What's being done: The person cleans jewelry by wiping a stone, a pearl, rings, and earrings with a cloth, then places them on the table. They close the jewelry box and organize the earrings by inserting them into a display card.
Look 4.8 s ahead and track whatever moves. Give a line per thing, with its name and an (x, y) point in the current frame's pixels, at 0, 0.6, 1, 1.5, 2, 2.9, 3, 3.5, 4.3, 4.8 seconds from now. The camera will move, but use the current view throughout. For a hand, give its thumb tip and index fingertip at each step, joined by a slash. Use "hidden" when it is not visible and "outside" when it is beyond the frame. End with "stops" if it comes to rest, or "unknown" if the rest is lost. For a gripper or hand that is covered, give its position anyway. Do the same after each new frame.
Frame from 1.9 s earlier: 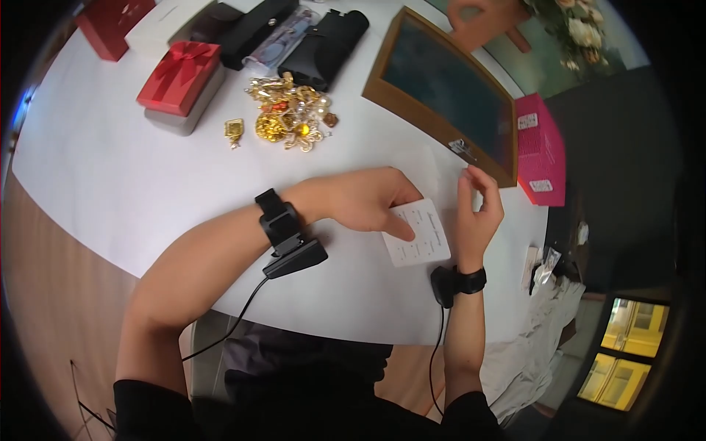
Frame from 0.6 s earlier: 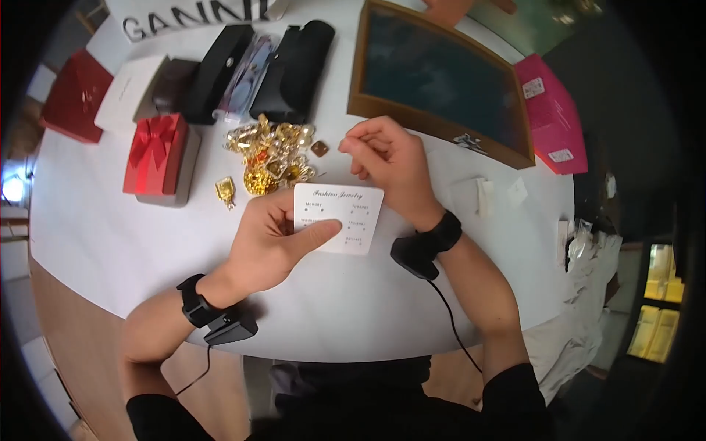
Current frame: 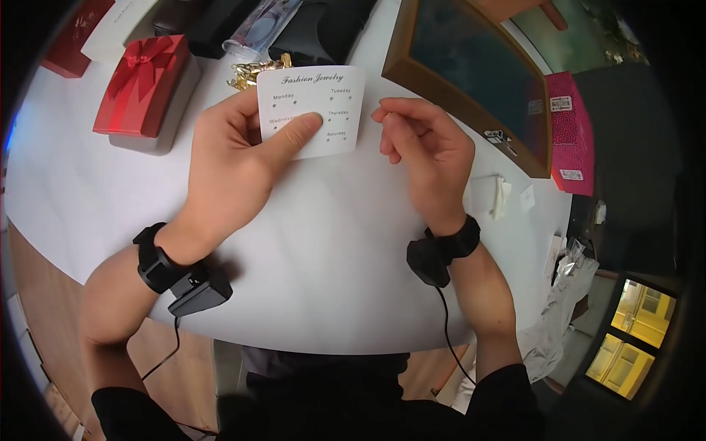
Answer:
white earring display card: (311, 111) (318, 122) (322, 125) (326, 130) (327, 127) (336, 140) (337, 142) (314, 118) (272, 63) (279, 67)
small silver stud earring: hidden (365, 125) (368, 123) (367, 126) (345, 145) (340, 136) (339, 135) (336, 130) (298, 70) (306, 76)
square brown stone: (345, 108) (345, 108) (345, 108) (345, 108) (345, 108) (345, 108) (345, 108) (345, 108) (345, 108) (381, 82)
left hand: (314, 122)/(317, 106) (321, 132)/(325, 109) (324, 136)/(330, 115) (324, 142)/(329, 117) (324, 136)/(331, 113) (327, 160)/(332, 138) (325, 159)/(333, 135) (317, 136)/(317, 104) (277, 80)/(272, 60) (284, 83)/(280, 59)
right hand: (391, 118)/(383, 107) (366, 135)/(366, 122) (372, 134)/(368, 123) (365, 134)/(367, 122) (347, 151)/(352, 138) (346, 157)/(385, 132) (349, 157)/(388, 136) (387, 129)/(396, 118) (356, 143)/(357, 135) (362, 134)/(353, 112)

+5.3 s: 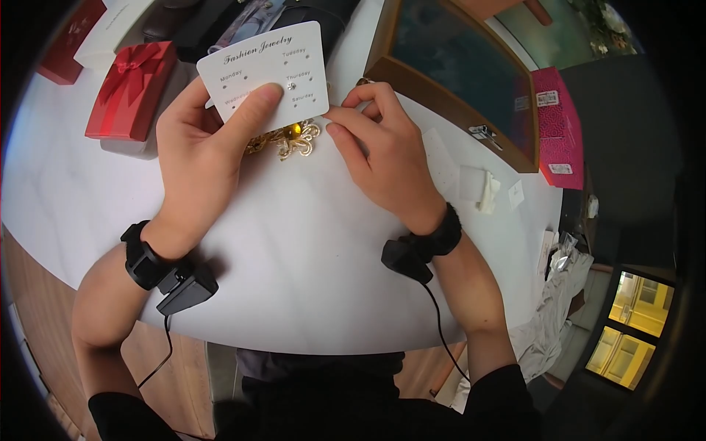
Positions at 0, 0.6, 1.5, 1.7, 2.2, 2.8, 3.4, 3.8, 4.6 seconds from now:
white earring display card: (266, 80) (259, 71) (267, 79) (270, 82) (277, 89) (307, 113) (315, 132) (316, 131) (322, 131)
small silver stud earring: (291, 86) (285, 78) (292, 86) (294, 89) (300, 96) (321, 129) hidden hidden hidden
small silver stud earring: hidden (350, 104) (362, 104) (361, 104) (351, 109) (336, 126) (317, 148) (317, 148) (324, 139)
right hand: (337, 132)/(329, 118) (359, 108)/(367, 108) (390, 96)/(356, 94) (387, 101)/(354, 94) (358, 115)/(350, 106) (364, 122)/(367, 113) (326, 153)/(343, 137) (326, 152)/(344, 139) (334, 144)/(353, 127)

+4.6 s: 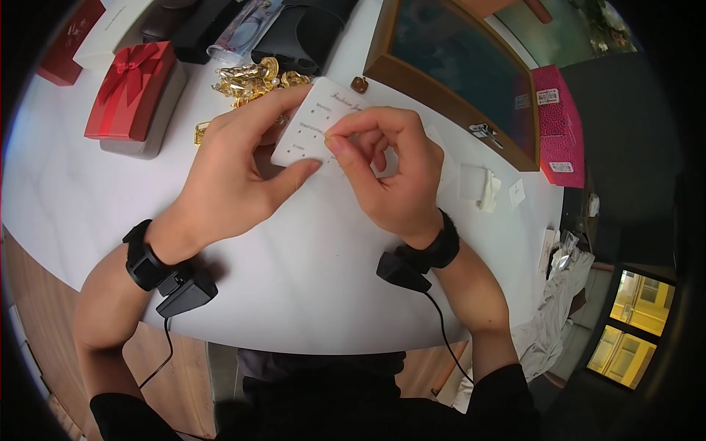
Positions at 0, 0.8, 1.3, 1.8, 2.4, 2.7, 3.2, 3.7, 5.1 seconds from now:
white earring display card: (323, 129) (326, 129) (322, 132) (326, 131) (344, 277) (349, 264) (356, 252) (359, 245) (358, 243)
small silver stud earring: hidden hidden hidden hidden (337, 295) (343, 285) (350, 274) (353, 268) (353, 266)
small silver stud earring: (325, 137) (319, 143) hidden hidden (330, 267) (335, 257) (338, 246) (341, 240) (342, 235)
left hand: (302, 165)/(309, 94) (304, 154)/(314, 97) (306, 150)/(309, 108) (297, 156)/(304, 112) (319, 267)/(355, 236) (322, 267)/(353, 236) (329, 260)/(362, 222) (326, 248)/(360, 215) (328, 251)/(360, 211)
right hand: (335, 142)/(354, 125) (327, 147)/(347, 132) (323, 143)/(343, 123) (332, 138)/(374, 105) (363, 111)/(359, 101) (354, 119)/(351, 110) (345, 123)/(350, 121) (333, 131)/(319, 115) (356, 111)/(351, 104)

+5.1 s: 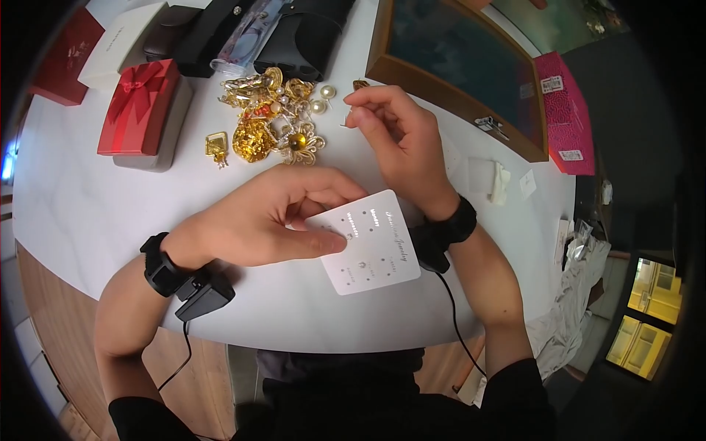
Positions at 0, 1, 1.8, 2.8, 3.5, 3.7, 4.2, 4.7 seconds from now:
white earring display card: (366, 243) (352, 199) (328, 130) (326, 141) (336, 141) (344, 145) (354, 160) (355, 169)
small silver stud earring: (362, 265) (355, 219) (342, 146) hidden hidden hidden hidden hidden
small silver stud earring: (351, 235) hidden (310, 141) (320, 151) hidden hidden hidden hidden
small silver stud earring: (352, 107) (361, 96) hidden (333, 137) (335, 156) hidden hidden hidden
left hand: (337, 251)/(367, 211) (327, 199)/(345, 161) (307, 150)/(298, 116) (315, 159)/(305, 127) (302, 153)/(304, 134) (299, 163)/(299, 145) (302, 170)/(305, 160) (301, 175)/(314, 167)
right hand: (358, 113)/(352, 107) (372, 105)/(354, 89) (393, 105)/(395, 91) (333, 151)/(341, 137) (339, 154)/(352, 145) (340, 165)/(356, 154) (338, 172)/(391, 169) (351, 166)/(400, 156)

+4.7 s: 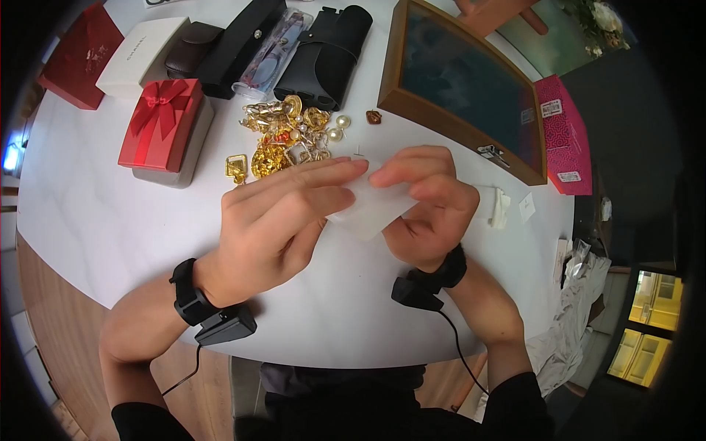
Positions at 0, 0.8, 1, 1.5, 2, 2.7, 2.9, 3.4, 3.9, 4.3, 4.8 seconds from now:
white earring display card: (372, 200) (380, 230) (380, 248) (375, 220) (376, 222) (373, 222) (372, 221) (353, 186) (344, 152) (335, 140) (337, 141)
small silver stud earring: hidden (391, 248) (386, 269) (386, 238) (384, 240) (382, 238) (381, 238) (368, 197) (363, 157) (356, 148) (359, 146)
small silver stud earring: hidden (358, 236) (360, 252) (357, 227) (357, 228) (347, 210) (344, 205) (337, 191) (331, 162) (325, 155) (330, 155)
small silver stud earring: hidden (368, 224) (372, 241) (367, 209) (367, 210) (363, 208) (357, 196) (341, 167) (326, 139) (320, 134) (323, 134)
small stud earring: hidden hidden hidden hidden hidden hidden hidden (380, 122) (398, 121) (358, 173) (335, 181)
large white pearl: (342, 121) (342, 121) (342, 121) (350, 102) (378, 87) stops
left hand: (322, 202)/(337, 197) (350, 245)/(353, 204) (351, 260)/(362, 218) (349, 241)/(364, 198) (355, 240)/(365, 204) (356, 217)/(363, 202) (353, 211)/(359, 201) (333, 174)/(335, 160) (313, 172)/(315, 130) (311, 165)/(304, 119) (315, 166)/(311, 122)
right hand: (366, 194)/(413, 190) (417, 135)/(409, 128) (367, 147)/(360, 136) (358, 145)/(350, 129) (355, 155)/(346, 144) (356, 151)/(365, 147) (366, 145)/(372, 140) (389, 128)/(383, 121) (406, 131)/(405, 121) (371, 172)/(373, 162) (345, 183)/(346, 172)

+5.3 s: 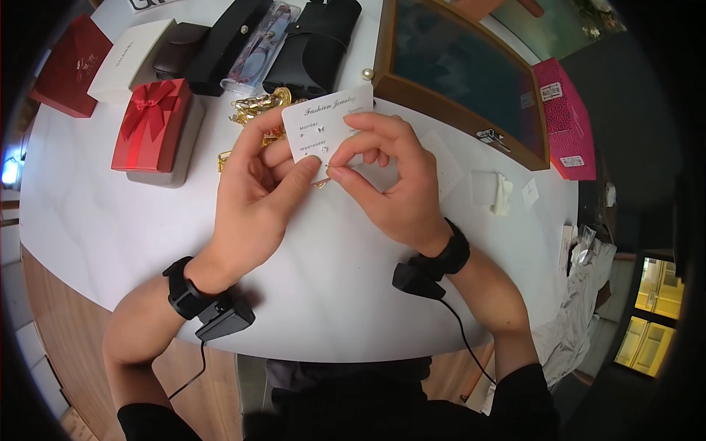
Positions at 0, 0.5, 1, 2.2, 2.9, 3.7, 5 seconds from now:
white earring display card: (331, 133) (331, 133) (336, 138) (287, 94) (268, 76) (309, 111) (340, 143)
small silver stud earring: hidden hidden hidden (311, 103) (289, 82) (328, 116) (355, 151)
small silver stud earring: (324, 149) (323, 150) (328, 153) (277, 119) (256, 101) (297, 127) (324, 155)
small silver stud earring: (320, 129) (318, 129) (323, 133) (261, 99) (240, 81) (289, 104) (325, 135)
left hand: (309, 161)/(303, 116) (309, 161)/(300, 114) (312, 165)/(305, 113) (284, 132)/(249, 81) (259, 112)/(225, 71) (294, 141)/(274, 92) (316, 161)/(319, 124)
right hand: (340, 170)/(350, 124) (342, 172)/(348, 130) (336, 173)/(329, 143) (377, 139)/(370, 131) (359, 152)/(371, 153) (383, 128)/(387, 122) (367, 143)/(371, 137)

